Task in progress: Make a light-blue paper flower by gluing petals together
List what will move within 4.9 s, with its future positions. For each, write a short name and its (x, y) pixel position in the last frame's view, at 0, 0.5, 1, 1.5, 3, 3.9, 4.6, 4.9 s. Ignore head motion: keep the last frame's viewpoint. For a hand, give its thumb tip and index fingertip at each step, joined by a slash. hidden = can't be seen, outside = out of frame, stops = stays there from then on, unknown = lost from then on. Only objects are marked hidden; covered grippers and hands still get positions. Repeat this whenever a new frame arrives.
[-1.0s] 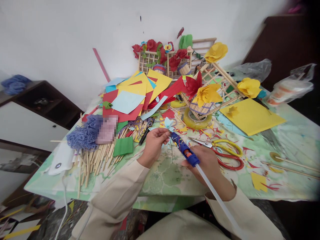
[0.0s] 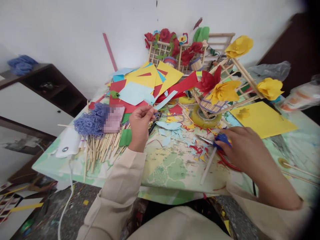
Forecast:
light-blue paper flower on a stem: (150, 101) (149, 101) (157, 104) (171, 112) (174, 114) (177, 124) (181, 127) (181, 128)
light-blue paper petal: (171, 126) (161, 121) (171, 122) (175, 119) (177, 119) hidden hidden hidden
left hand: (155, 109)/(152, 108) (154, 109)/(152, 108) (162, 113)/(160, 112) (173, 121)/(171, 120) (177, 122)/(174, 122) (174, 127)/(175, 125) (177, 128)/(178, 128) (179, 131)/(178, 130)
right hand: (212, 141)/(214, 138) (163, 130)/(162, 133) (175, 125)/(173, 120) (174, 121)/(175, 120) (177, 117)/(178, 118) (179, 125)/(175, 126) (193, 122)/(191, 129) (194, 120)/(191, 128)

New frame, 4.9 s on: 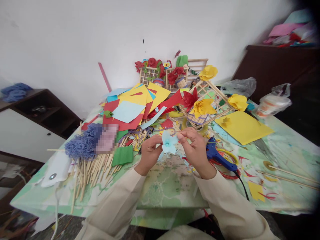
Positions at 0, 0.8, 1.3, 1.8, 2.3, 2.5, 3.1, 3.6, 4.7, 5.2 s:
light-blue paper flower on a stem: (169, 142) (171, 147) (173, 151) (166, 140) (169, 147) (172, 153) (167, 134) (169, 132) (176, 143) (173, 145)
left hand: (168, 145)/(167, 144) (171, 151)/(169, 151) (172, 154)/(173, 154) (167, 146)/(165, 144) (171, 151)/(169, 150) (172, 154)/(169, 155) (168, 142)/(166, 141) (170, 143)/(168, 140) (160, 137)/(160, 131) (168, 142)/(161, 130)
right hand: (179, 134)/(178, 141) (170, 138)/(175, 143) (167, 142)/(168, 146) (170, 142)/(170, 137) (168, 150)/(169, 146) (169, 154)/(171, 148) (167, 145)/(168, 142) (168, 142)/(167, 141) (180, 143)/(177, 144) (176, 144)/(172, 145)

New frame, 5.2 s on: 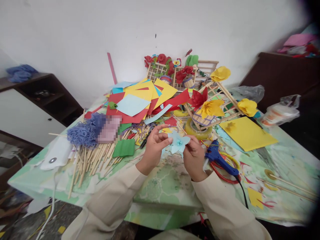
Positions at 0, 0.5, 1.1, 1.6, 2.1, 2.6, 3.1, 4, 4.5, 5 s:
light-blue paper flower on a stem: (178, 142) (182, 141) (176, 144) (178, 142) (185, 143) (181, 137) (180, 135) (182, 137) stops
left hand: (174, 139)/(167, 127) (176, 141)/(171, 129) (173, 137)/(169, 128) (174, 138)/(171, 130) (171, 145)/(172, 129) (182, 146)/(181, 143) (179, 142)/(176, 141) (181, 143)/(178, 143) stops
right hand: (181, 142)/(177, 142) (181, 143)/(178, 141) (175, 145)/(171, 144) (175, 145)/(174, 145) (177, 147)/(178, 143) (180, 142)/(179, 143) (182, 138)/(180, 142) (186, 136)/(186, 138) (186, 136)/(186, 137) (182, 140)/(182, 139)

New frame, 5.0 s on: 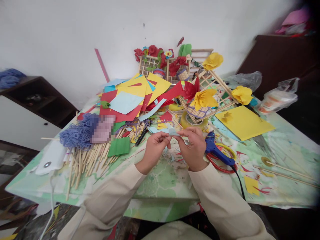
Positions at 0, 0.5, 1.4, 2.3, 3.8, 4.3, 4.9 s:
left hand: (173, 136)/(171, 138) (172, 137)/(168, 136) (166, 133)/(166, 139) (174, 142)/(169, 139) (169, 135)/(166, 138) (170, 134)/(168, 136) (169, 133)/(167, 133)
right hand: (175, 134)/(175, 133) (175, 136)/(172, 140) (177, 137)/(172, 137) (177, 133)/(175, 135) (172, 138)/(166, 141) stops

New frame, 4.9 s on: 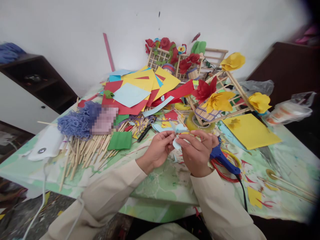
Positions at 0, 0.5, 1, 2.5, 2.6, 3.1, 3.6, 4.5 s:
light-blue paper flower on a stem: (178, 135) (181, 132) (181, 131) (180, 132) (180, 133) (178, 135) (174, 127) (173, 131)
left hand: (177, 134)/(175, 133) (180, 137)/(178, 135) (181, 138)/(180, 138) (176, 136)/(175, 137) (175, 136)/(174, 136) (170, 137)/(171, 136) (173, 133)/(169, 131) (177, 134)/(173, 135)
right hand: (181, 140)/(176, 142) (185, 134)/(184, 135) (182, 134)/(185, 138) (187, 137)/(187, 136) (191, 139)/(191, 135) (204, 136)/(188, 142) (198, 134)/(181, 136) (174, 140)/(175, 147)

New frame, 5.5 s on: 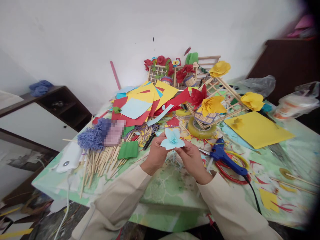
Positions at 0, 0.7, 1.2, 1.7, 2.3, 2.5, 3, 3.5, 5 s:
light-blue paper flower on a stem: (173, 139) (174, 141) (179, 147) (180, 145) (177, 140) (174, 137) (174, 139) (171, 136) (186, 153)
left hand: (178, 146)/(174, 143) (179, 147)/(176, 143) (182, 150)/(179, 153) (183, 151)/(183, 150) (178, 144)/(179, 142) (172, 139)/(175, 139) (177, 142)/(178, 140) (171, 140)/(173, 140) (187, 155)/(187, 156)
right hand: (173, 146)/(171, 148) (183, 139)/(183, 141) (185, 144)/(178, 147) (202, 128)/(194, 130) (194, 133)/(194, 135) (179, 143)/(181, 150) (182, 140)/(183, 147) (174, 152)/(173, 142) (184, 145)/(184, 145)

